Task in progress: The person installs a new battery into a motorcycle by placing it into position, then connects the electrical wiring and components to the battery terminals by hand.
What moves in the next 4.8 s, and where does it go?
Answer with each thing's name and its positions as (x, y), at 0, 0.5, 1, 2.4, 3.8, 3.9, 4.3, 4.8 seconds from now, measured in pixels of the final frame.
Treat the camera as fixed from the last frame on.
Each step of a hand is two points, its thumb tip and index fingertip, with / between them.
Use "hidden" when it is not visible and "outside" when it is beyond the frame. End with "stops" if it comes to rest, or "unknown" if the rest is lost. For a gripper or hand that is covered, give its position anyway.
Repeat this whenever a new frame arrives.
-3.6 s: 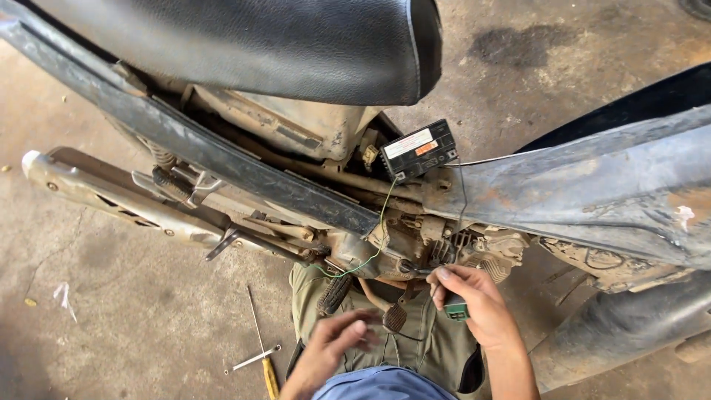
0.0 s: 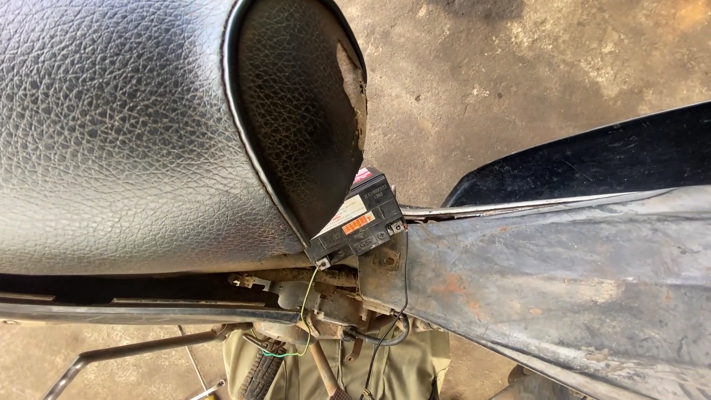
thin black wire: (403, 306) (403, 306) (363, 317) outside outside outside (409, 373) outside

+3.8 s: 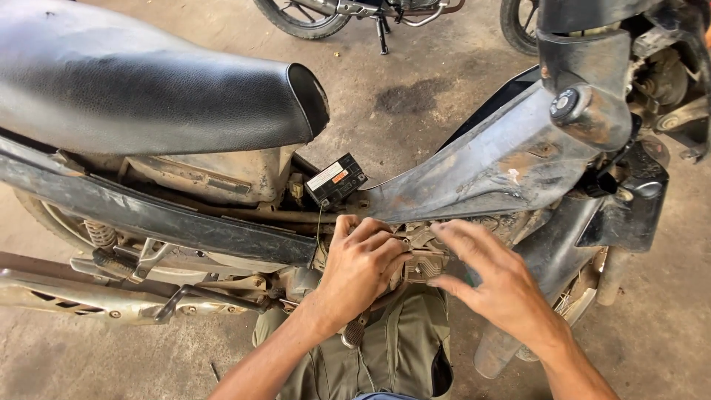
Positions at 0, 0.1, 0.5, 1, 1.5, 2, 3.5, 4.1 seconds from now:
thin black wire: (400, 236) (401, 238) (380, 215) (412, 286) (344, 278) (302, 239) hidden hidden
left hand: (409, 255)/(402, 250) (408, 258)/(402, 251) (393, 271)/(390, 262) (359, 263)/(356, 263) (271, 251)/(282, 240) (251, 234)/(247, 225) (302, 239)/(298, 228) (285, 219)/(282, 203)
right hand: (436, 286)/(436, 228) (428, 276)/(423, 238) (420, 272)/(409, 258) (395, 269)/(396, 263) (300, 182)/(295, 174) (301, 193)/(290, 188) (318, 232)/(328, 224) (305, 220)/(303, 202)

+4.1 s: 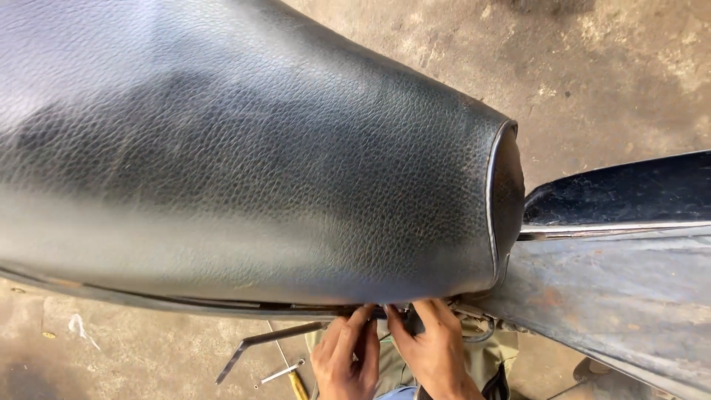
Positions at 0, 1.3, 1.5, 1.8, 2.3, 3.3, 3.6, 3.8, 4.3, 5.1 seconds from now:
small finned regulator module with green socket: hidden hidden hidden hidden hidden hidden hidden (411, 290) (421, 303) (418, 353)
yellowish wiring connector plug: hidden (377, 273) (377, 276) (378, 274) (375, 273) (385, 283) (386, 281) (388, 281) (391, 279) (383, 285)
left hand: (369, 326)/(371, 305) (368, 304)/(367, 295) (373, 304)/(372, 294) (375, 299)/(374, 289) (379, 292)/(372, 282) (370, 281)/(385, 278) (369, 276)/(390, 269) (363, 280)/(382, 276) (376, 290)/(379, 279) (369, 294)/(372, 276)
right hand: (394, 314)/(398, 286) (385, 292)/(387, 270) (386, 294)/(388, 273) (385, 292)/(390, 272) (387, 297)/(388, 271) (391, 294)/(387, 282) (388, 288)/(399, 274) (395, 289)/(406, 275) (410, 305)/(416, 286) (417, 366)/(414, 315)

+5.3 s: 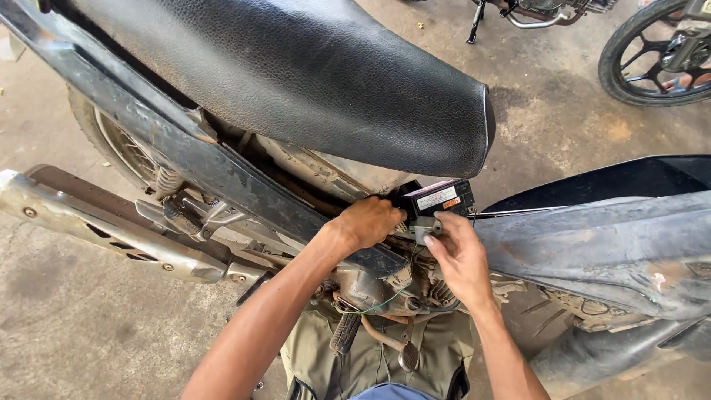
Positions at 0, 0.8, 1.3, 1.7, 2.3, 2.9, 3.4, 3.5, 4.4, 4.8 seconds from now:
small finned regulator module with green socket: (427, 230) (415, 224) (420, 219) (415, 215) (413, 214) (416, 213) (415, 199) (413, 199) (410, 193) (420, 188)
left hand: (392, 232)/(390, 224) (389, 222)/(391, 220) (386, 220)/(391, 217) (386, 219)/(390, 215) (393, 222)/(393, 210) (400, 222)/(391, 206) (403, 214)/(396, 206) (405, 217)/(397, 211) (406, 212)/(400, 198) (399, 210)/(417, 174)
right hand: (424, 240)/(432, 213) (410, 238)/(417, 222) (419, 230)/(427, 218) (411, 232)/(420, 221) (414, 230)/(418, 220) (421, 227)/(418, 211) (426, 211)/(424, 191) (428, 209)/(425, 190) (421, 201)/(419, 180) (426, 210)/(436, 181)

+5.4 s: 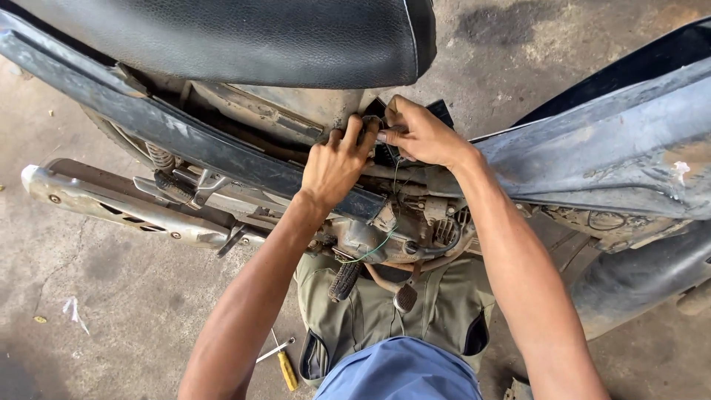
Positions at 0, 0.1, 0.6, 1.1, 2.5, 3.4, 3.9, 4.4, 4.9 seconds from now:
green wire: (392, 231) (392, 231) (392, 231) (392, 231) (392, 231) (410, 254) (455, 242) (465, 238) (408, 242)
left hand: (367, 158)/(370, 123) (367, 156)/(369, 124) (368, 157)/(363, 131) (370, 155)/(363, 130) (347, 268)/(335, 248) (403, 328)/(413, 316) (478, 290)/(489, 273) (394, 220)/(411, 200) (426, 296)/(441, 286)
right hand: (381, 130)/(390, 122) (381, 130)/(391, 124) (375, 135)/(382, 129) (364, 142)/(362, 121) (411, 242)/(418, 228) (420, 227)/(418, 194) (477, 314)/(463, 299) (525, 320)/(503, 310) (471, 320)/(467, 309)

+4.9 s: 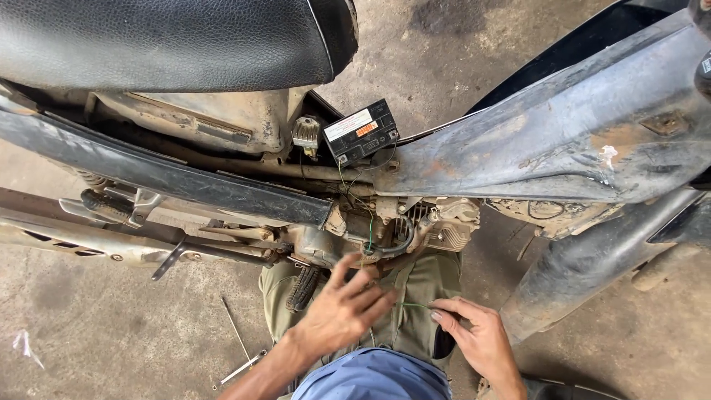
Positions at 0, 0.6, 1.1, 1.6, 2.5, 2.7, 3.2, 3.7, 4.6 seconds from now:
green wire: (370, 244) (356, 249) (347, 246) (340, 227) (359, 236) (366, 221) (352, 227) (330, 233) (339, 241)
left hand: (385, 300)/(397, 289) (406, 321)/(411, 309) (407, 319)/(408, 317) (393, 339)/(396, 330) (457, 271)/(478, 250) (456, 219)/(460, 219) (437, 214)/(438, 209) (416, 266)/(420, 265) (425, 299)/(423, 294)
right hand: (435, 318)/(432, 307) (428, 330)/(432, 322) (425, 328)/(424, 334) (420, 327)/(422, 342) (511, 269)/(493, 282) (515, 257)/(497, 264) (474, 241)/(466, 249) (474, 256)/(468, 256) (454, 307)/(453, 300)

